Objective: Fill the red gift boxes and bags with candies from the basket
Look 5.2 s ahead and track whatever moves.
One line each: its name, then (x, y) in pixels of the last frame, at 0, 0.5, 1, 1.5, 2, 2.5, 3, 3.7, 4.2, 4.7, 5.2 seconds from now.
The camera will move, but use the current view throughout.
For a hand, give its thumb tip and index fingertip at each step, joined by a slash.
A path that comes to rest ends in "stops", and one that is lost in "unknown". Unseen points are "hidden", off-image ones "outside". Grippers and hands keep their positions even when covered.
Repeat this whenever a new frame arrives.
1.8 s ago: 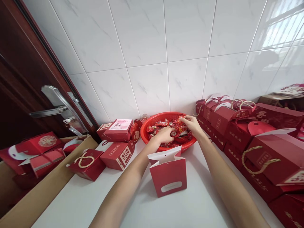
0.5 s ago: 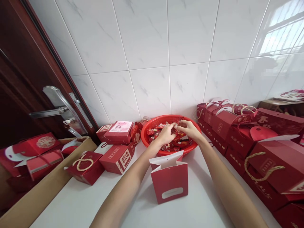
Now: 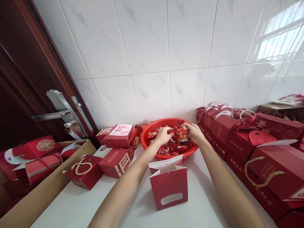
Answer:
left hand: (173, 134)/(176, 131) (173, 133)/(180, 128) (167, 147)/(174, 144) (171, 127)/(173, 125) (176, 134)/(180, 134) (166, 147)/(171, 146) (170, 136)/(171, 139) (164, 128)/(165, 133) (175, 155)/(177, 155) (171, 158)/(172, 156) (170, 154)/(171, 154)

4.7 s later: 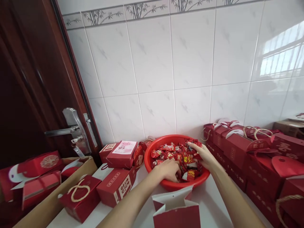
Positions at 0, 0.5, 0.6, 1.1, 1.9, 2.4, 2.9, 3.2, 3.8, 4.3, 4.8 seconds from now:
red gift bag with oval window: (177, 214) (177, 214) (177, 214) (177, 214) (177, 214) (177, 214) outside (180, 225) stops
handful of red wrapped candies: (194, 146) (195, 147) (195, 146) (194, 147) (191, 147) (188, 156) (199, 173) (188, 174) (183, 169) (174, 173) hidden
left hand: (179, 185)/(179, 182) (177, 180)/(179, 180) (174, 177)/(177, 177) (178, 148)/(176, 149) (173, 147)/(171, 143) (169, 162)/(166, 154) (172, 202)/(176, 188) (172, 210)/(175, 184) (170, 210)/(175, 185) (171, 210)/(176, 188) (171, 212)/(176, 189)
right hand: (186, 144)/(189, 146) (186, 145)/(188, 145) (186, 145)/(189, 145) (186, 144)/(189, 146) (181, 147)/(181, 146) (174, 165)/(173, 155) (186, 191)/(177, 165) (176, 197)/(171, 175) (169, 173)/(170, 175) (165, 166)/(172, 176) (167, 174)/(171, 180)

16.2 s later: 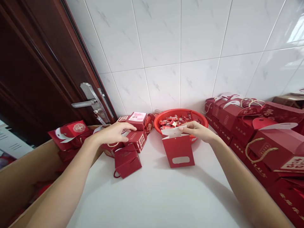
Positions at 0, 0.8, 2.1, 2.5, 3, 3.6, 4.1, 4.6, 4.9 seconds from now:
red gift bag with oval window: (178, 149) (185, 157) stops
handful of red and yellow wrapped candies: hidden (187, 123) (189, 123) (190, 120) (192, 118) (190, 120) (190, 117) (184, 115) (187, 115)
left hand: (132, 137)/(138, 130) (183, 148)/(181, 138) (184, 141)/(186, 132) (180, 140)/(187, 138) (188, 125)/(183, 125) (181, 122)/(183, 118) (187, 121)/(186, 121) (177, 116)/(179, 110) (164, 128)/(167, 127)
right hand: (179, 127)/(178, 135) (184, 125)/(185, 123) (190, 120)/(187, 118) (192, 115)/(193, 113) (194, 113)/(195, 111) (190, 115)/(191, 113) (190, 111)/(193, 113) (183, 117)/(182, 113) (185, 115)/(187, 111)

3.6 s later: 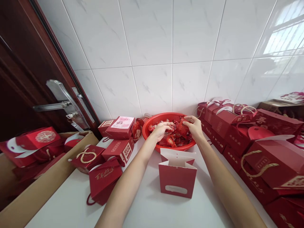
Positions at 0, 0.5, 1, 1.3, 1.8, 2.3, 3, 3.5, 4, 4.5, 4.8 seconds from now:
handful of red and yellow wrapped candies: (182, 127) (182, 124) (176, 122) (180, 122) (181, 121) (182, 121) (178, 125) (182, 124) (183, 123) (185, 122) (183, 121)
left hand: (173, 130)/(176, 125) (179, 129)/(178, 128) (169, 122)/(171, 115) (155, 135)/(158, 134) (165, 143)/(168, 136) (167, 128)/(166, 121) (170, 127)/(169, 120) (175, 130)/(174, 131) (173, 149)/(177, 148) (178, 138)/(180, 129) (177, 129)/(174, 121)
right hand: (182, 121)/(184, 119) (183, 118)/(186, 119) (175, 125)/(175, 120) (178, 123)/(180, 118) (178, 123)/(180, 118) (180, 122)/(182, 117) (175, 127)/(177, 123) (180, 123)/(181, 119) (180, 122)/(181, 120) (183, 120)/(186, 119) (180, 118)/(181, 118)

